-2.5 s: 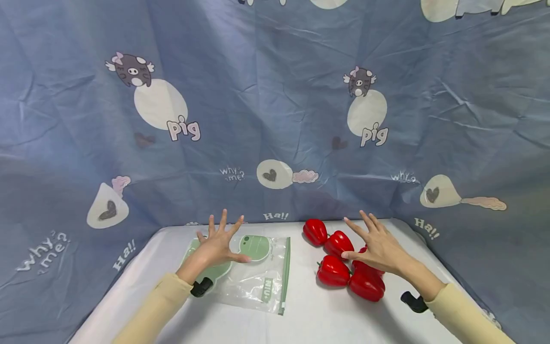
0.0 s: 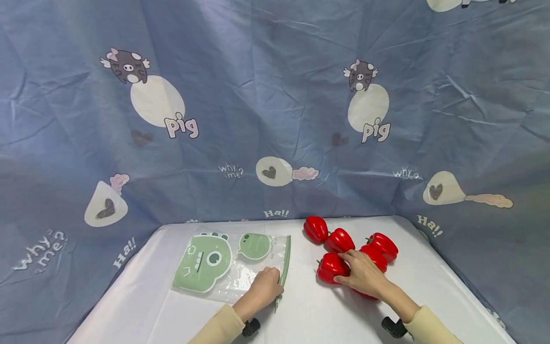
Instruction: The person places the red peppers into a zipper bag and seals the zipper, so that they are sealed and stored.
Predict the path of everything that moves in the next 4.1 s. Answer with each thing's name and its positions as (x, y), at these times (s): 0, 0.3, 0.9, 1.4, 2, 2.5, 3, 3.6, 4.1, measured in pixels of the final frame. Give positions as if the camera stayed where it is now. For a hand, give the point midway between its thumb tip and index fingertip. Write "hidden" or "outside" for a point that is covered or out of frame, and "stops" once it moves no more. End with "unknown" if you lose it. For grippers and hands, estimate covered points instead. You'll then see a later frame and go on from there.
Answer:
clear zipper bag with green dinosaur print: (233, 269) (233, 270) (228, 258) (223, 262) (230, 259) stops
red bell pepper: (333, 269) (332, 269) (329, 274) (324, 279) (320, 283) (319, 286) (319, 285) (321, 277) (318, 266)
left hand: (273, 288) (273, 284) (264, 263) (258, 264) (263, 259) (266, 263) (265, 266) stops
right hand: (332, 267) (332, 268) (328, 271) (322, 277) (320, 282) (319, 286) (319, 285) (321, 277) (319, 266)

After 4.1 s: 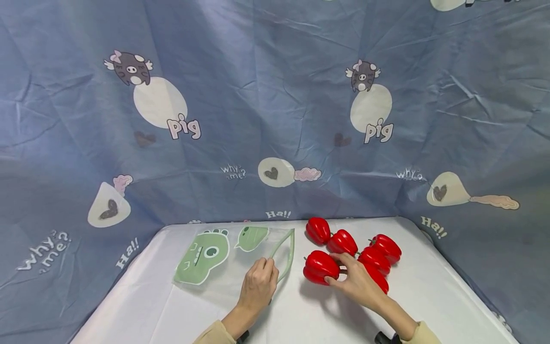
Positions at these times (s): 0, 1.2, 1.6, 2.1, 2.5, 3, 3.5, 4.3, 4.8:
red bell pepper: (321, 268) (297, 267) (296, 271) (293, 273) (285, 278) (278, 282) (269, 282) stops
left hand: (266, 269) (268, 271) (270, 271) (271, 272) (273, 273) (274, 276) (274, 278) (274, 277) (277, 274)
right hand: (321, 267) (296, 265) (296, 267) (293, 269) (286, 274) (280, 279) (274, 281) (287, 274) (295, 272)

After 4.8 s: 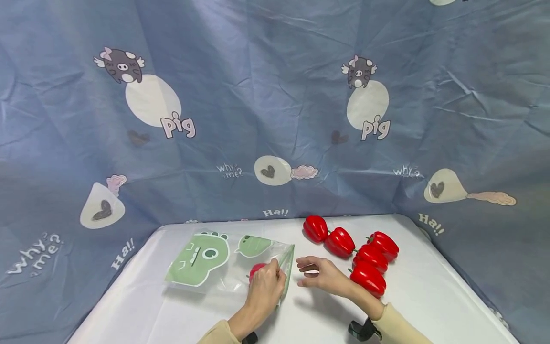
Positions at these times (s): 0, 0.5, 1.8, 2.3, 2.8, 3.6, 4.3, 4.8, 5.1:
red bell pepper: (368, 279) (368, 279) (368, 279) (368, 279) (366, 282) (367, 283) (353, 271) (335, 265) (326, 265)
right hand: (292, 271) (299, 269) (347, 263) (361, 266) (365, 272) (366, 281) (354, 266) (336, 262) (326, 262)

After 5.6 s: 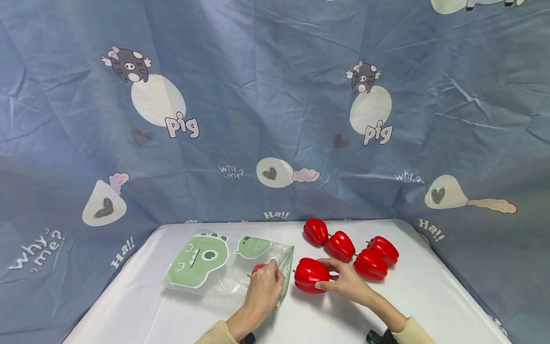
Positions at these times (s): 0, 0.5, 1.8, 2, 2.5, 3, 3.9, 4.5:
red bell pepper: (266, 280) (266, 280) (258, 281) (255, 282) (244, 282) (235, 283) (227, 283) (227, 283)
red bell pepper: (312, 275) (302, 282) (291, 283) (288, 283) (278, 283) (269, 283) (260, 283) (259, 283)
right hand: (311, 272) (301, 277) (292, 281) (290, 280) (281, 281) (273, 284) (272, 285) (285, 278)

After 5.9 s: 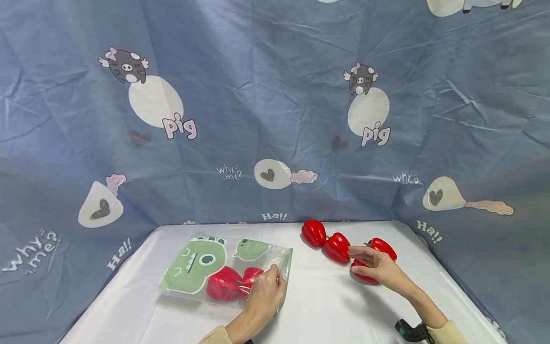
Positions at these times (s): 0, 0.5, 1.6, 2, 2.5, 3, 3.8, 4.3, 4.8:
red bell pepper: (367, 269) (367, 269) (367, 267) (367, 269) (365, 269) (365, 267) (355, 269) (338, 269) (319, 273)
right hand: (346, 259) (364, 255) (369, 262) (369, 267) (368, 267) (367, 264) (356, 265) (340, 265) (321, 269)

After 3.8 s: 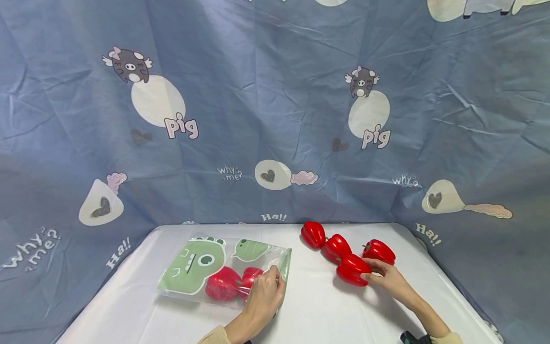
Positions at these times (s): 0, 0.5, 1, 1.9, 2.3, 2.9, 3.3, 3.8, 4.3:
red bell pepper: (223, 285) (223, 285) (223, 285) (223, 285) (223, 285) (215, 282) (210, 281) (203, 280) (198, 279)
red bell pepper: (256, 285) (256, 285) (256, 285) (256, 285) (256, 285) (246, 283) (239, 282) (232, 281) (226, 280)
red bell pepper: (354, 270) (337, 271) (319, 274) (290, 284) (288, 285) (282, 287) (274, 286) (266, 286) (260, 285)
right hand: (355, 266) (339, 266) (320, 270) (292, 279) (292, 282) (284, 283) (277, 284) (270, 287) (269, 285)

